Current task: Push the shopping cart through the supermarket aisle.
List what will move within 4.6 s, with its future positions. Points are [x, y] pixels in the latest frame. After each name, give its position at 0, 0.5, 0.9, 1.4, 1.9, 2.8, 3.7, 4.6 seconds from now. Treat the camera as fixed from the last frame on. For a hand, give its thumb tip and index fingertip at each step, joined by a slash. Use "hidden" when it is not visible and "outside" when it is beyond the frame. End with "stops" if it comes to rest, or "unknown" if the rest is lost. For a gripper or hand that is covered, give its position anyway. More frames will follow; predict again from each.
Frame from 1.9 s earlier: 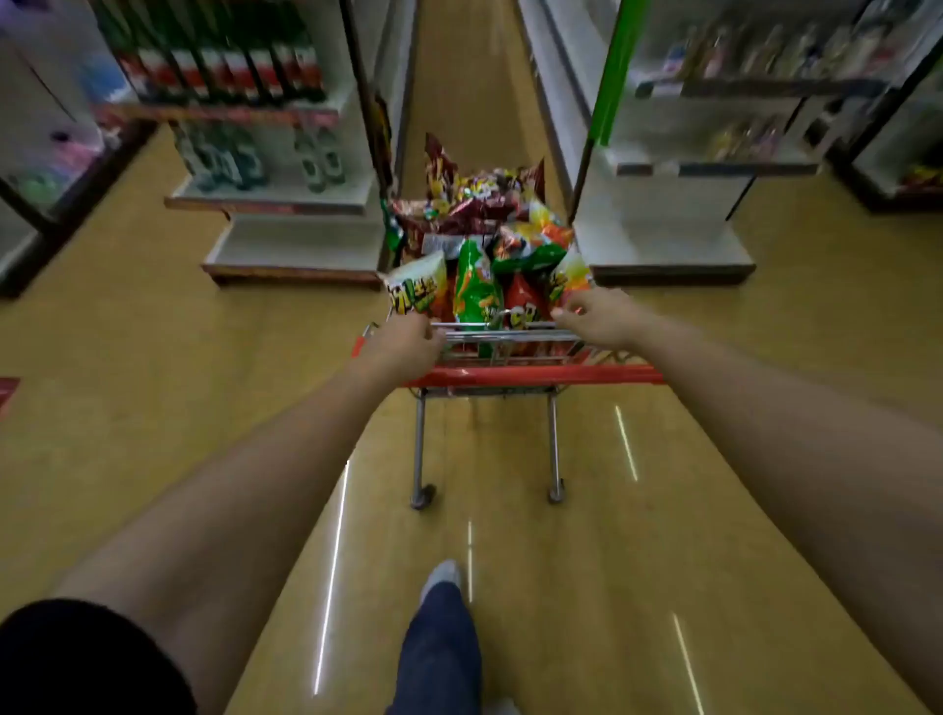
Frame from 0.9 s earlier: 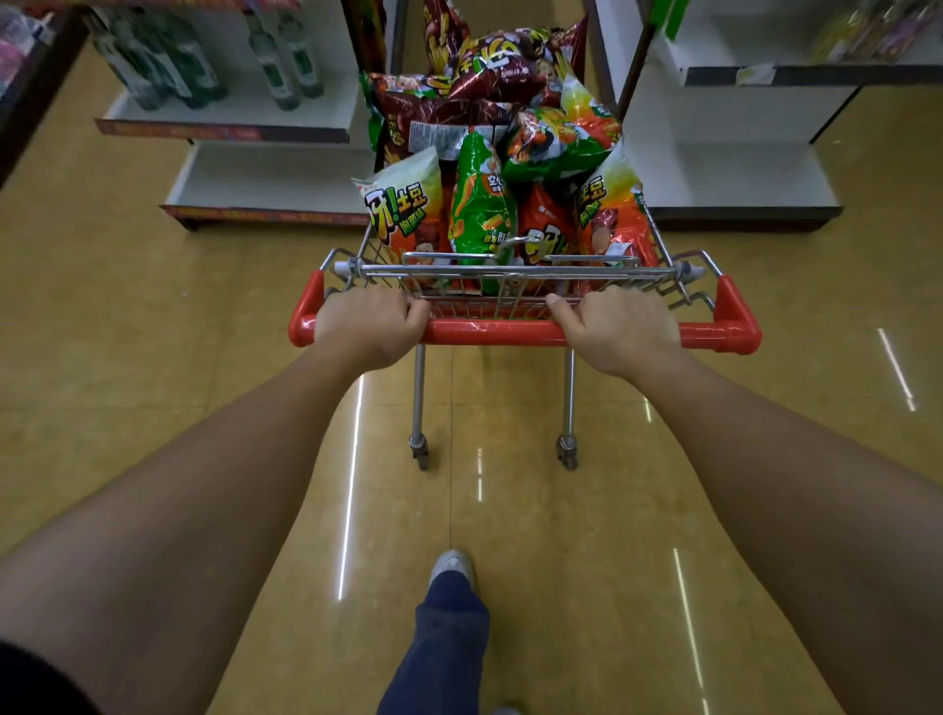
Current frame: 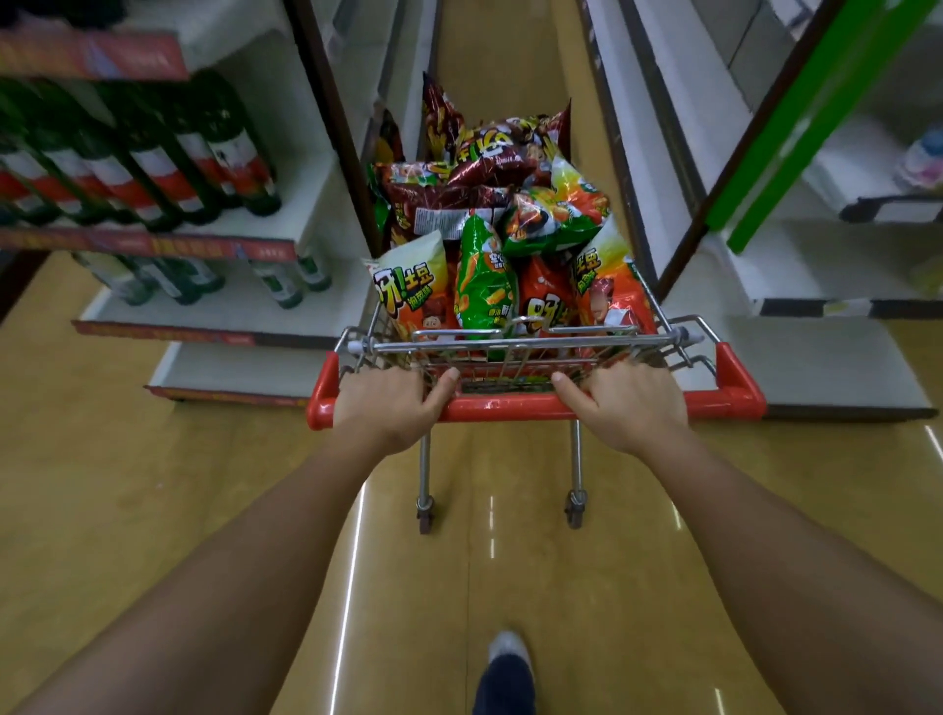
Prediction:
shopping cart with red handle: [510, 313] [502, 128] [509, 50] outside outside outside outside outside
left hand: [459, 374]/[411, 413] [464, 154]/[439, 179] [476, 61]/[454, 83] outside outside outside outside outside
right hand: [554, 372]/[603, 413] [541, 147]/[569, 176] [540, 54]/[564, 72] outside outside outside outside outside

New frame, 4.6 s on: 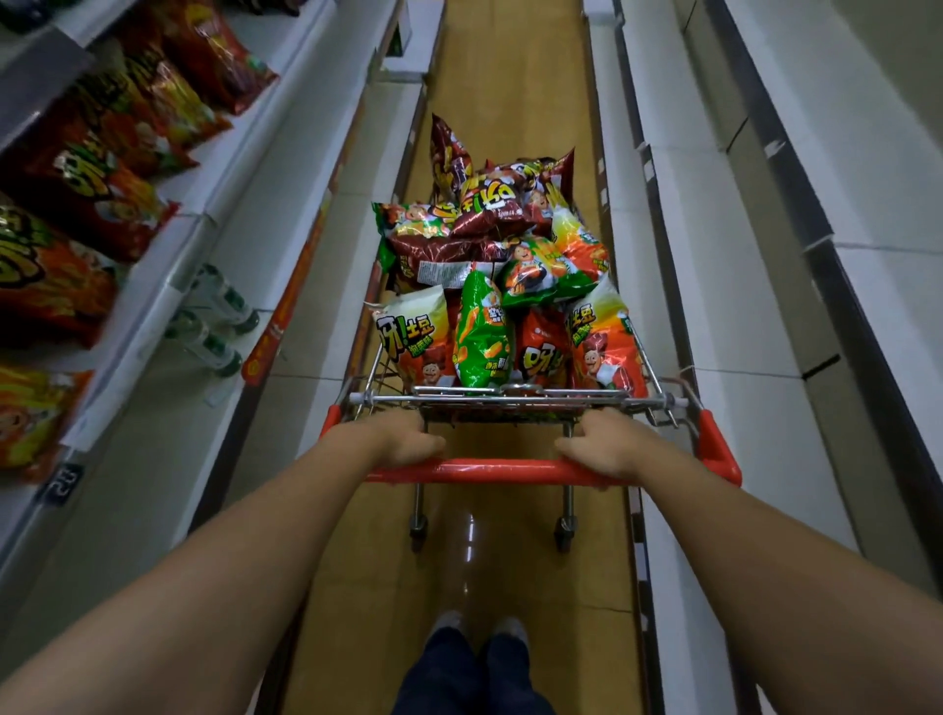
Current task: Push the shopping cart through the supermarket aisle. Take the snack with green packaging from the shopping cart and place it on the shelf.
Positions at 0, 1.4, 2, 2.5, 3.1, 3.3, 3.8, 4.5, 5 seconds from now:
shopping cart with red handle: [504, 361] [530, 337] stops
green snack bag: [482, 333] [479, 309] [609, 102] outside outside outside outside outside outside
left hand: [447, 436]/[425, 456] [451, 317]/[448, 305] [592, 48]/[560, 67] outside outside outside outside outside outside
right hand: [551, 439]/[576, 460] [482, 297]/[499, 291] outside/[647, 42] unknown

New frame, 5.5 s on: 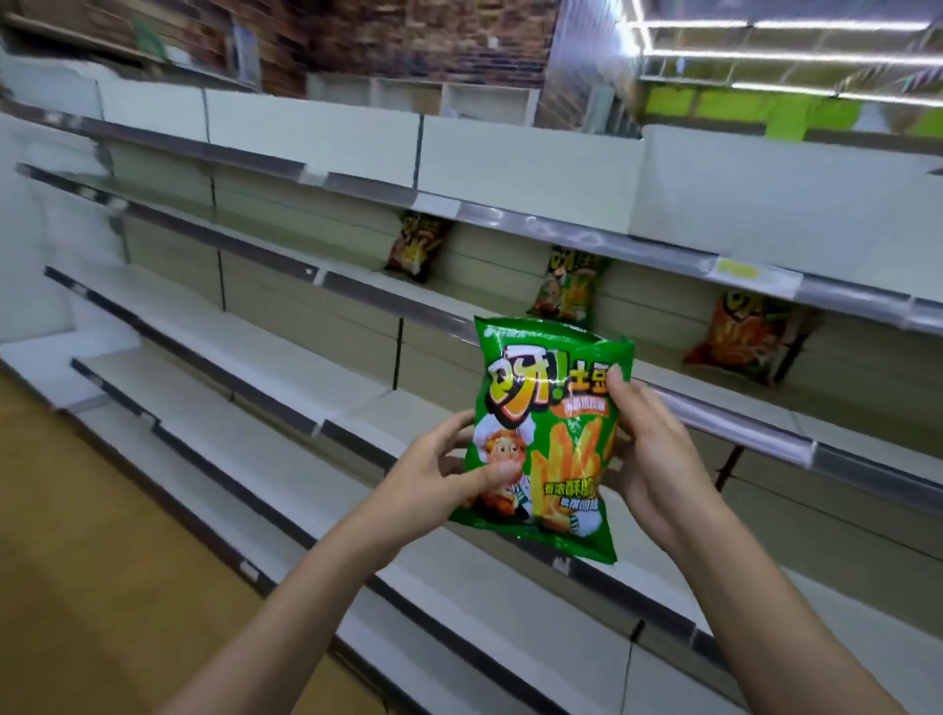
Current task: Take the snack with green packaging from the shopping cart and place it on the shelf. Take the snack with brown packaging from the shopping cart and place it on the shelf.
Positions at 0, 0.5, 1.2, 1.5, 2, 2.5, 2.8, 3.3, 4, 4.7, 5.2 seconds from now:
green snack bag: [545, 435] [448, 367] [515, 307] [554, 296] [563, 289] stops
brown snack bag: hidden hidden hidden hidden hidden hidden hidden outside outside outside [610, 586]
left hand: [518, 468]/[504, 416] [399, 360]/[417, 342] [477, 301]/[482, 293] [526, 304]/[524, 297] [542, 299]/[543, 295] [543, 300]/[541, 295] [531, 301]/[536, 294] outside outside outside [562, 598]/[587, 610]
right hand: [605, 371]/[582, 381] [480, 321]/[475, 329] [533, 266]/[532, 277] [567, 265]/[571, 267] [578, 265]/[581, 268] [587, 265]/[598, 270] [603, 312]/[608, 319] outside outside outside [709, 594]/[724, 601]

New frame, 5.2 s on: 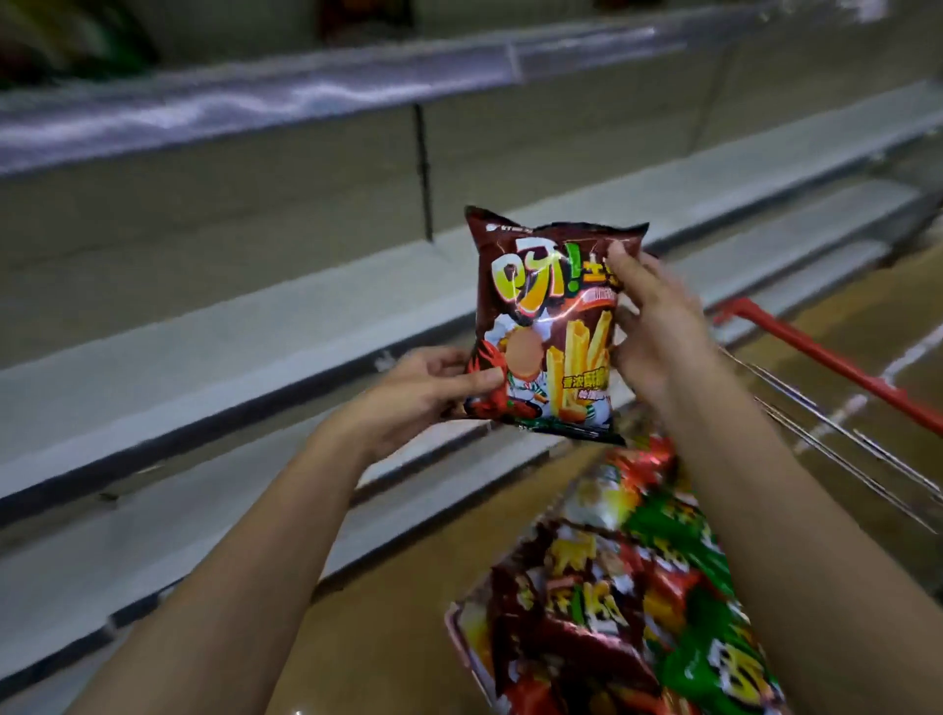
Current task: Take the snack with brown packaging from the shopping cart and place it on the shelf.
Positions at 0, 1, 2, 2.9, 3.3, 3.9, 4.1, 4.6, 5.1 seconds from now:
brown snack bag: [550, 324] hidden outside outside hidden hidden hidden hidden hidden
brown snack bag: [585, 628] [585, 628] [585, 628] [585, 628] [585, 628] [593, 599] [587, 584] [601, 604] [613, 591]
left hand: [500, 383]/[506, 370] outside outside outside [361, 507]/[357, 523] [580, 578]/[555, 549] [615, 624]/[565, 552] [585, 641]/[627, 558] [586, 524]/[672, 547]
right hand: [603, 250]/[599, 250] outside outside outside [443, 517]/[443, 500] [632, 593]/[648, 600] [610, 590]/[647, 602] [686, 559]/[686, 550] [650, 506]/[631, 521]

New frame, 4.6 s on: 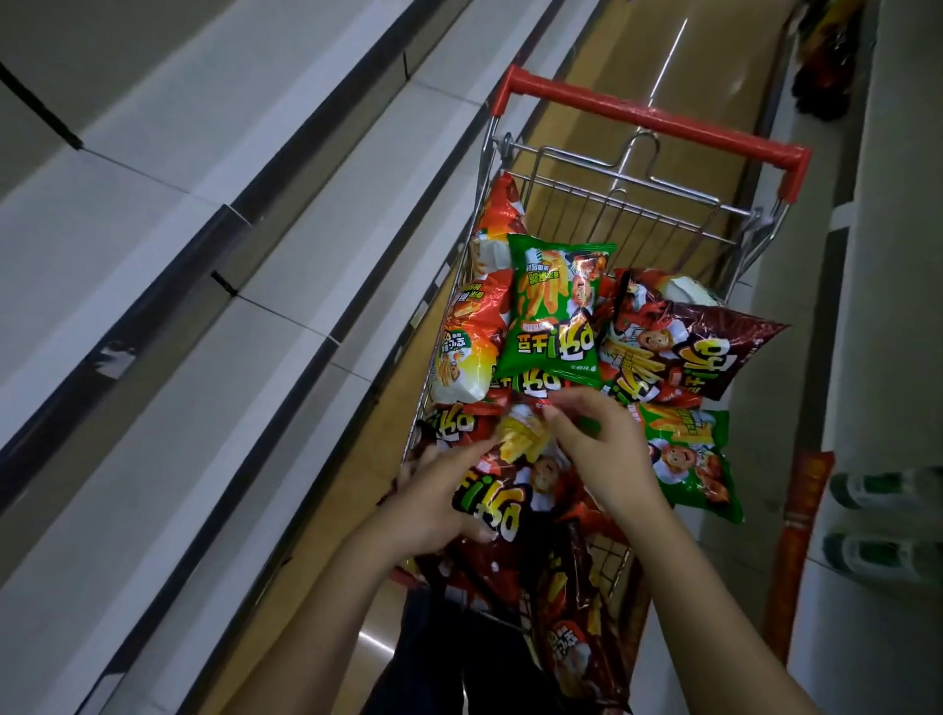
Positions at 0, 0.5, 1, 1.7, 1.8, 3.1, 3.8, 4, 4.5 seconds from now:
brown snack bag: [498, 475] [502, 460] [509, 353] [436, 332] [372, 354] hidden hidden hidden hidden
left hand: [494, 532]/[499, 429] [445, 428]/[533, 401] [497, 417]/[450, 362] [415, 432]/[365, 356] [363, 455]/[307, 375] unknown
right hand: [548, 404]/[546, 392] [496, 374]/[487, 392] [546, 325]/[519, 342] [470, 227]/[458, 218] [397, 228]/[389, 220] unknown

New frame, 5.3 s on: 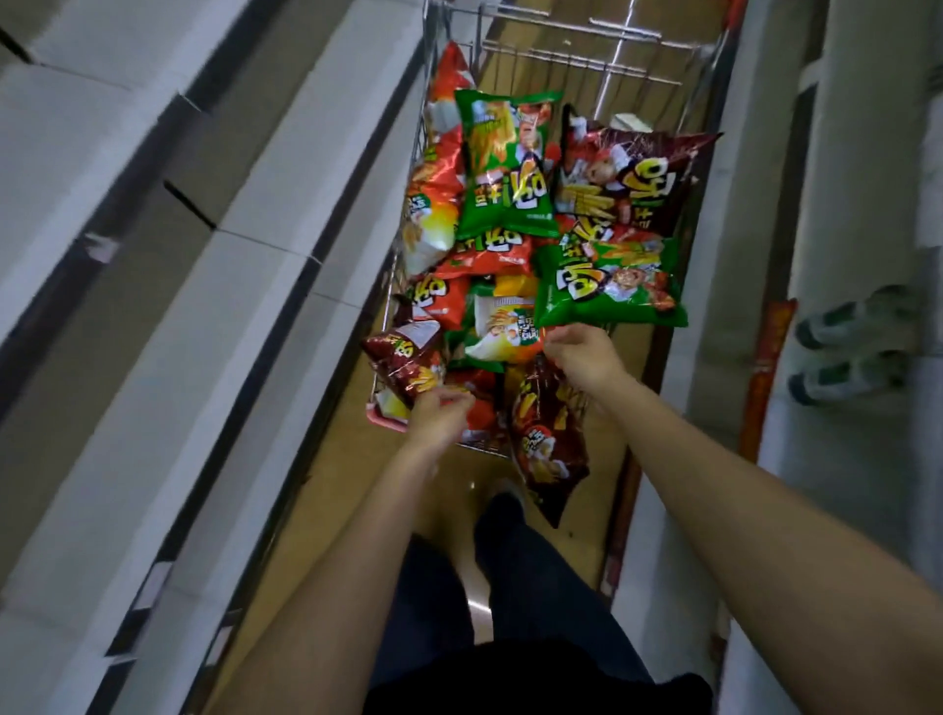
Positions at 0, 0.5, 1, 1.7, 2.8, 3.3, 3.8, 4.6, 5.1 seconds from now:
brown snack bag: [547, 438] [555, 433] [539, 324] [457, 302] [362, 233] hidden hidden hidden hidden
left hand: [470, 396]/[473, 404] [505, 373]/[497, 379] [516, 327]/[500, 314] [394, 251]/[451, 291] [336, 311]/[339, 289] outside unknown
right hand: [542, 346]/[543, 351] [524, 397]/[544, 378] [570, 282]/[571, 280] [502, 363]/[465, 351] [396, 153]/[390, 175] unknown

